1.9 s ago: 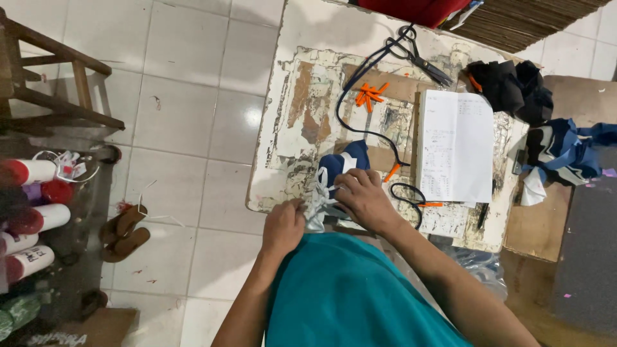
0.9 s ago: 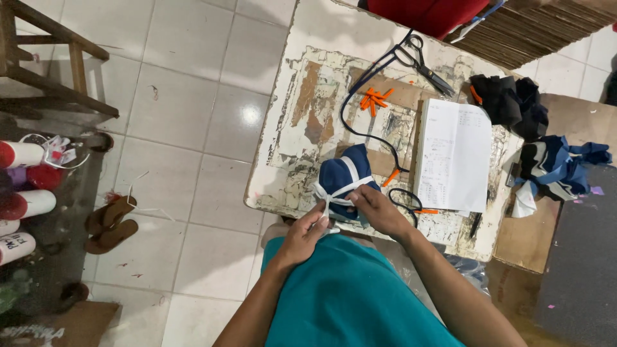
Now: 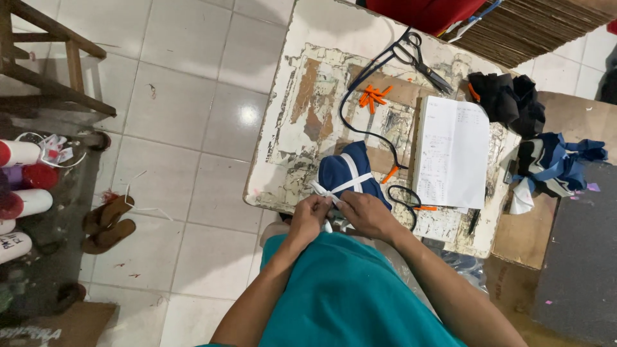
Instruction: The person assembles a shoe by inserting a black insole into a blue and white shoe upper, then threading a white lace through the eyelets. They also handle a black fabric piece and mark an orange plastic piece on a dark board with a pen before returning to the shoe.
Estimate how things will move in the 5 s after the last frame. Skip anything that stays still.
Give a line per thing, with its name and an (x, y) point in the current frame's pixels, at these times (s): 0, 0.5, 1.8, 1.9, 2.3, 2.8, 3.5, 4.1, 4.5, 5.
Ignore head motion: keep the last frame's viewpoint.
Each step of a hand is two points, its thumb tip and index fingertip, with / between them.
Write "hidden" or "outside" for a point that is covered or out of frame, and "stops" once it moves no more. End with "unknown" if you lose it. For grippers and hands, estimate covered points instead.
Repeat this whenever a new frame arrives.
stack of blue and white fabric pieces: (351, 174) (351, 174) (351, 174) (351, 174) (351, 174) (351, 174) (351, 174) (351, 174) (351, 185) (342, 197)
white fabric tie strip: (333, 194) (333, 200) (344, 203) (347, 201) (366, 198) (385, 203) (489, 178) (429, 163) (423, 161) (423, 161)
left hand: (329, 198)/(331, 208) (320, 198)/(326, 205) (334, 205)/(335, 198) (327, 207)/(329, 199) (323, 206)/(327, 196) (322, 212)/(321, 200) (280, 183)/(291, 191) (292, 186)/(277, 176) (338, 184)/(319, 176) (313, 185)/(302, 174)
right hand: (337, 204)/(346, 210) (359, 242)/(367, 257) (350, 200)/(352, 198) (362, 189)/(362, 193) (386, 194)/(381, 199) (407, 197)/(401, 205) (508, 182)/(504, 161) (406, 173)/(410, 152) (345, 188)/(358, 168) (350, 164)/(353, 181)

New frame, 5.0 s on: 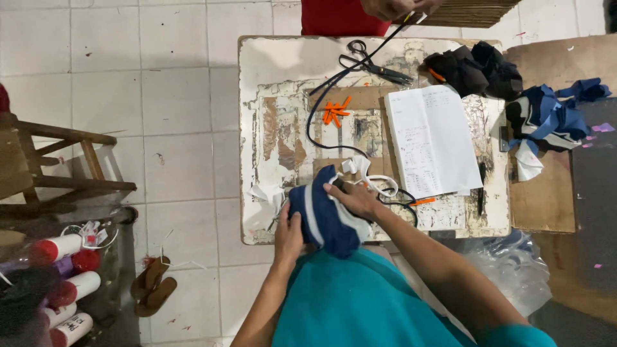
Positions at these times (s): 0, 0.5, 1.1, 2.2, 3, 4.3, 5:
stack of blue and white fabric pieces: (326, 214) (288, 219) (285, 197) (288, 194) (289, 197) (313, 204) (302, 198)
stack of black fabric pieces: hidden (308, 209) (306, 208) (312, 215) (316, 216) (330, 204) (330, 198)
white fabric tie strip: (364, 173) (364, 173) (364, 173) (338, 178) (324, 156) (336, 173) (336, 173)
left hand: (296, 210)/(287, 201) (261, 197)/(294, 189) (306, 196)/(276, 198) (325, 213)/(302, 204) (319, 222)/(278, 197) (319, 228)/(301, 202) (324, 222)/(291, 205)
right hand: (319, 183)/(336, 195) (335, 212)/(308, 190) (323, 226)/(307, 202) (329, 205)/(333, 199) (336, 150)/(334, 127) (330, 238)/(346, 182) (338, 218)/(344, 186)

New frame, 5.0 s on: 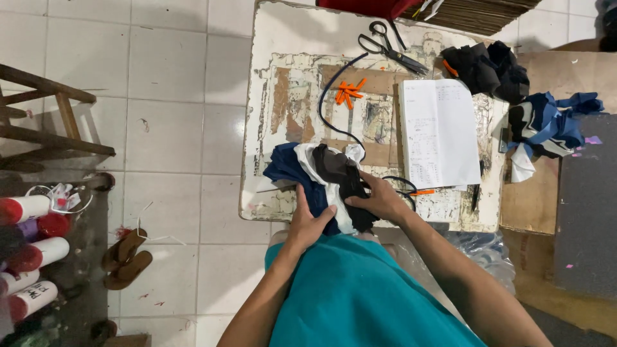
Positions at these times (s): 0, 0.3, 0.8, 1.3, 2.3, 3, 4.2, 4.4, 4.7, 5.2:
stack of blue and white fabric pieces: (308, 179) (304, 179) (307, 178) (310, 183) (311, 180) (317, 186) (343, 191) (340, 191) (344, 195) (370, 212)
stack of black fabric pieces: (344, 180) (341, 180) (337, 175) (398, 169) (426, 187) stops
left hand: (335, 205)/(298, 185) (340, 203)/(299, 184) (336, 205)/(299, 183) (320, 206)/(289, 184) (332, 199)/(291, 183) (329, 199)/(293, 184) (299, 172)/(308, 178) (305, 170)/(312, 175) (328, 203)/(323, 179) (373, 232)/(382, 198)
right hand: (347, 202)/(354, 171) (345, 202)/(351, 172) (345, 205)/(351, 174) (406, 174)/(401, 171) (360, 203)/(356, 211) (345, 193)/(336, 199) (383, 183)/(368, 196) (372, 184)/(359, 195) (351, 204)/(357, 189) (408, 205)/(373, 203)

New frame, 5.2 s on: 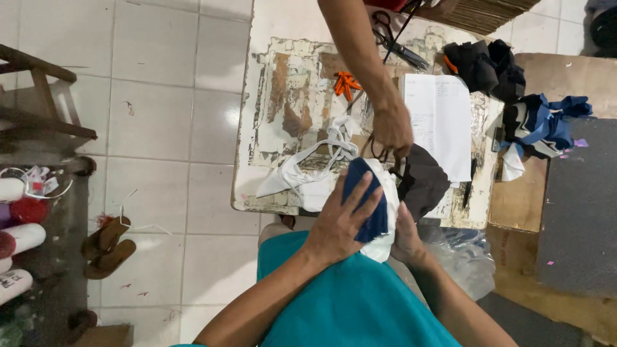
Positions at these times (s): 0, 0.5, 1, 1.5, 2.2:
stack of blue and white fabric pieces: (369, 206) (378, 201) (383, 191) (374, 203) (432, 250)
left hand: (373, 226)/(386, 193) (380, 251)/(407, 196) (396, 239)/(424, 198) (439, 228)/(438, 174) (488, 196)/(478, 176)
right hand: (405, 200)/(370, 197) (415, 201)/(386, 189) (385, 205)/(361, 186) (385, 217)/(373, 190) (428, 292)/(430, 283)

